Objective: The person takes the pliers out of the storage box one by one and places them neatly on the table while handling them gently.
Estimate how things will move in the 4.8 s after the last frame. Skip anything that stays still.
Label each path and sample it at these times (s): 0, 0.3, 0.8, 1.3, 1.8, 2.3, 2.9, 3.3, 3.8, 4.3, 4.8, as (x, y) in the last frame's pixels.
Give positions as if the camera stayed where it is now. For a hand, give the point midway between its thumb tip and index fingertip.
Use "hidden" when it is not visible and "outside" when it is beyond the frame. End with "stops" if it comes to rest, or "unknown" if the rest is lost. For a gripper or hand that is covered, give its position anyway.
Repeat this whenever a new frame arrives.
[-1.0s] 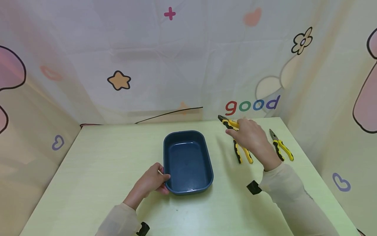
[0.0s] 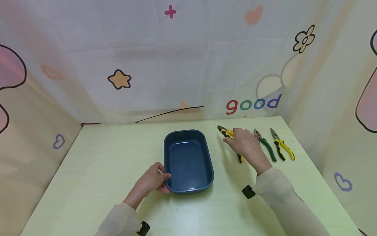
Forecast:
yellow and black pliers: (230, 134) (229, 135) (226, 137) (224, 138) (222, 138) (221, 138) (220, 140) (219, 140) stops
right hand: (228, 137) (227, 137) (225, 142) (223, 141) (222, 141) (221, 142) (220, 145) (219, 147) stops

